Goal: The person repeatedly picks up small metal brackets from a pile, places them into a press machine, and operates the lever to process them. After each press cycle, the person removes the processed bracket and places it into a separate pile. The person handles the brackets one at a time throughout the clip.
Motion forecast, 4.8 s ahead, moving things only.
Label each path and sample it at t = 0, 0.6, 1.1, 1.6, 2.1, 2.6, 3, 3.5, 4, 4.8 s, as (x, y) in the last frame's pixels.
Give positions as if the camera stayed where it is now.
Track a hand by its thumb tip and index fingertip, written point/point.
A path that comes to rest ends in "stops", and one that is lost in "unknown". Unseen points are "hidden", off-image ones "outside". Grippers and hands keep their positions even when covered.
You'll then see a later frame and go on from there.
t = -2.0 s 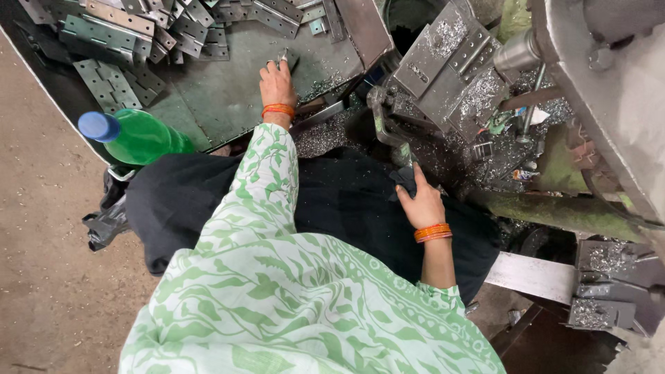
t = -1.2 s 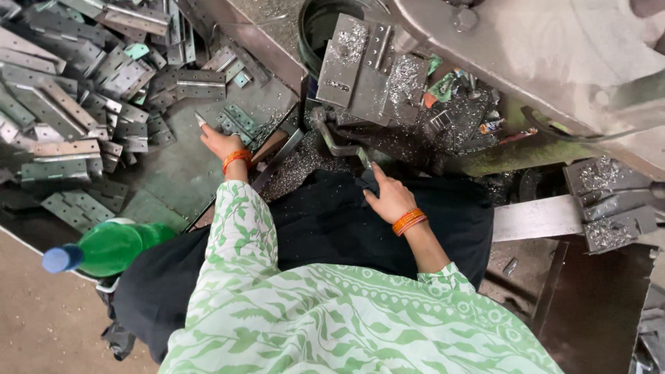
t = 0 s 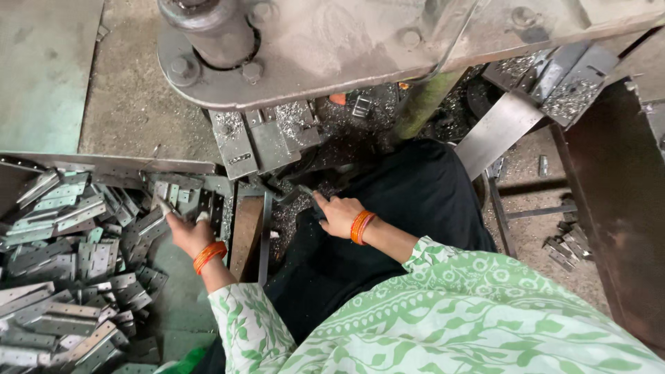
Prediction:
steel hinge with holes: (210, 209) (227, 169) (262, 154) (253, 138) (255, 133) (256, 129) (260, 132) (259, 125) (258, 123) (268, 171)
bent metal lever with cloth-wrapped handle: (306, 193) (304, 198) (302, 197) (308, 200) (307, 199) (314, 207) (317, 215) (310, 203) stops
left hand: (202, 219)/(163, 203) (222, 183)/(187, 162) (276, 180)/(264, 167) (274, 167)/(267, 158) (273, 160)/(268, 150) (267, 155)/(264, 144) (268, 153)/(265, 144) (267, 142)/(263, 133) (268, 147)/(262, 139) (274, 192)/(268, 180)
right hand: (322, 224)/(317, 189) (320, 231)/(314, 194) (319, 231)/(312, 196) (325, 234)/(319, 198) (327, 233)/(321, 197) (331, 242)/(323, 204) (331, 247)/(323, 213) (328, 235)/(319, 202) (326, 236)/(315, 203) (315, 227)/(310, 192)

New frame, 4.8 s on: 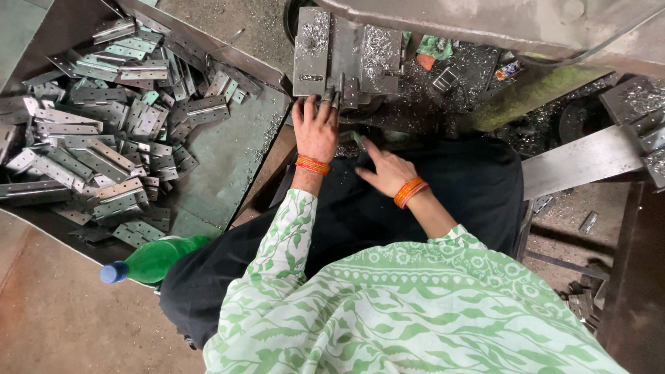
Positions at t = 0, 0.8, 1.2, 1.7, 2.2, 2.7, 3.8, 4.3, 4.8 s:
steel hinge with holes: (342, 91) (338, 76) (341, 54) (348, 46) (350, 41) (346, 32) (335, 21) stops
bent metal lever with cloth-wrapped handle: (359, 140) (357, 138) (358, 139) (363, 137) (362, 138) (364, 148) (350, 139) (345, 134) (345, 133)
left hand: (333, 119)/(331, 105) (326, 108)/(325, 87) (340, 92)/(336, 84) (344, 78)/(340, 70) (342, 76)/(341, 64) (340, 72)/(338, 58) (251, 132)/(238, 121) (238, 99)/(219, 84) (238, 97)/(222, 83)
right hand: (358, 170)/(366, 134) (358, 111)/(349, 92) (361, 176)/(367, 140) (366, 177)/(372, 140) (369, 177)/(372, 142) (369, 183)/(365, 155) (356, 176)/(354, 146) stops

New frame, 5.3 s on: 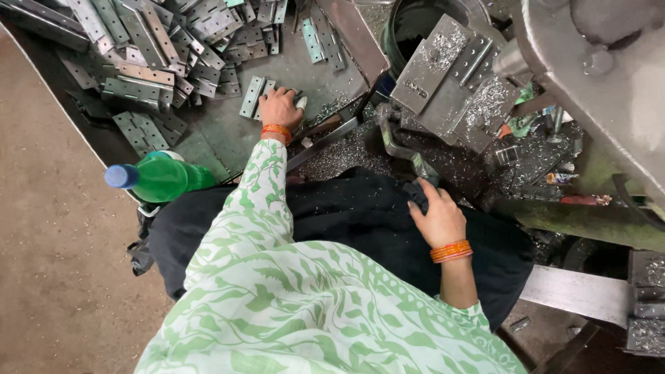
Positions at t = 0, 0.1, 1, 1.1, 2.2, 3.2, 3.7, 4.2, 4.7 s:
bent metal lever with cloth-wrapped handle: (420, 166) (419, 166) (424, 158) (424, 160) (426, 172) (429, 163) (435, 173) (441, 161) (435, 161)
steel hinge with greenish leaf: (317, 39) (317, 39) (311, 48) (302, 63) (307, 93) stops
steel hinge with holes: hidden hidden hidden hidden (338, 97) (411, 96) (459, 117) (458, 102) (465, 95)
left hand: (300, 105)/(296, 92) (306, 95)/(300, 83) (312, 82)/(315, 65) (302, 95)/(307, 79) (327, 86)/(312, 60) (407, 105)/(425, 76) (438, 151)/(463, 143) (433, 128)/(440, 115) (433, 125)/(447, 106)
right hand: (410, 204)/(421, 179) (410, 204)/(420, 179) (413, 197)/(422, 172) (414, 198)/(423, 174) (415, 205)/(424, 183) (419, 195)/(425, 180) (420, 207)/(432, 186) (421, 203)/(440, 174) (460, 195)/(450, 182)

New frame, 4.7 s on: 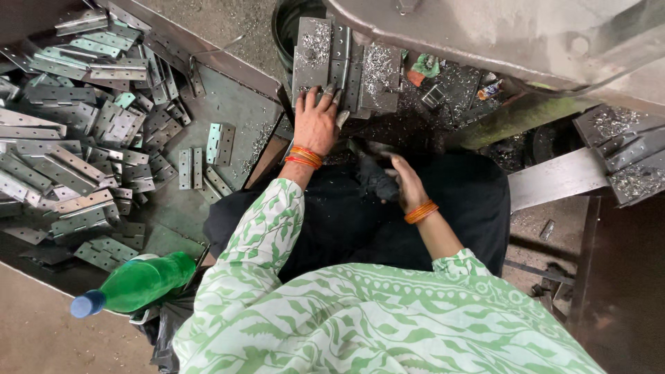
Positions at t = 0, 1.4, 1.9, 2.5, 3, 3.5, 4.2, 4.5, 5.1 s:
bent metal lever with cloth-wrapped handle: (355, 148) (354, 148) (363, 152) (366, 170) (364, 163) (366, 154) (361, 162) (356, 171) (361, 159)
steel hinge with holes: (344, 82) (344, 87) (352, 85) (355, 73) (353, 62) (353, 63) (349, 58) (346, 67) (351, 63)
left hand: (334, 121)/(335, 99) (308, 123)/(304, 109) (338, 116)/(337, 102) (346, 112)/(342, 102) (348, 94)/(344, 87) (350, 95)/(343, 89) (341, 91)/(337, 85) (340, 89)/(337, 77) (343, 94)/(340, 85)
right hand: (393, 164)/(382, 157) (372, 233)/(365, 222) (395, 168)/(397, 154) (369, 205)/(378, 170) (368, 198)/(374, 163) (368, 193)/(374, 156) (363, 200)/(371, 164) (361, 206)/(365, 171) (366, 198)/(371, 163)

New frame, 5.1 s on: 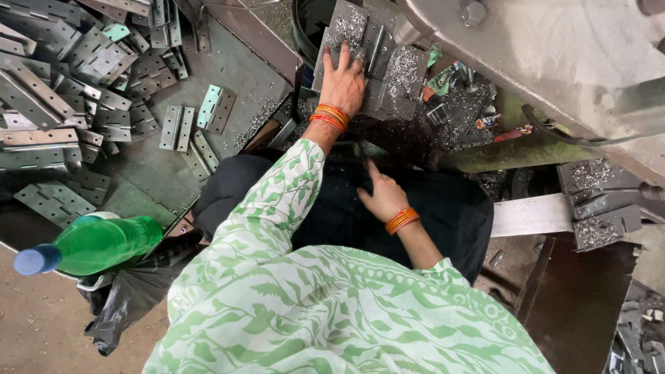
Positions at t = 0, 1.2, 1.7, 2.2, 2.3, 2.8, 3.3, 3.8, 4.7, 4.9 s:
bent metal lever with cloth-wrapped handle: (363, 154) (359, 151) (352, 166) (370, 147) (370, 147) stops
steel hinge with holes: (375, 53) (375, 40) (375, 38) (377, 65) (374, 78) (369, 85) (378, 98) (390, 99) (368, 77) (368, 72)
left hand: (359, 83)/(357, 73) (368, 74)/(363, 57) (367, 75)/(360, 61) (362, 98)/(359, 88) (359, 112)/(356, 103) (354, 115)/(356, 101) (343, 94)/(354, 78) (347, 85)/(353, 66) (350, 106)/(353, 91) (355, 100)/(357, 86)
right hand: (359, 194)/(371, 160) (359, 191)/(369, 157) (349, 207)/(361, 172) (366, 184)/(377, 150) (367, 185)/(377, 151) (363, 184)/(374, 152) (386, 131)/(406, 100) (399, 122)/(408, 110) (364, 189)/(379, 159) (364, 188)/(378, 157)

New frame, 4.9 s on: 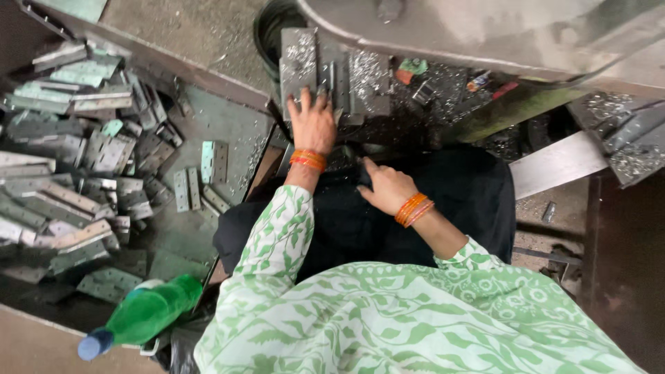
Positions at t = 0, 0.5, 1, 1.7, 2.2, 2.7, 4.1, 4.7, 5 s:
bent metal lever with cloth-wrapped handle: (356, 157) (356, 160) (352, 166) (357, 167) (351, 172) (350, 156) (350, 161) (347, 171) (347, 159)
steel hinge with holes: (331, 83) (336, 82) (331, 70) (330, 72) (331, 76) (332, 73) (333, 58) (326, 48) (328, 48)
left hand: (329, 113)/(327, 99) (335, 107)/(329, 98) (330, 100)/(327, 92) (329, 104)/(324, 94) (327, 107)/(324, 99) (329, 101)/(325, 92) (330, 99)/(325, 90) (331, 93)/(325, 79) (255, 93)/(240, 75)
right hand: (361, 192)/(367, 159) (363, 197)/(370, 162) (360, 204)/(366, 166) (361, 209)/(367, 170) (356, 208)/(360, 170) (357, 194)/(362, 159) (358, 197)/(364, 160) (359, 211)/(362, 174) (357, 194)/(361, 160)

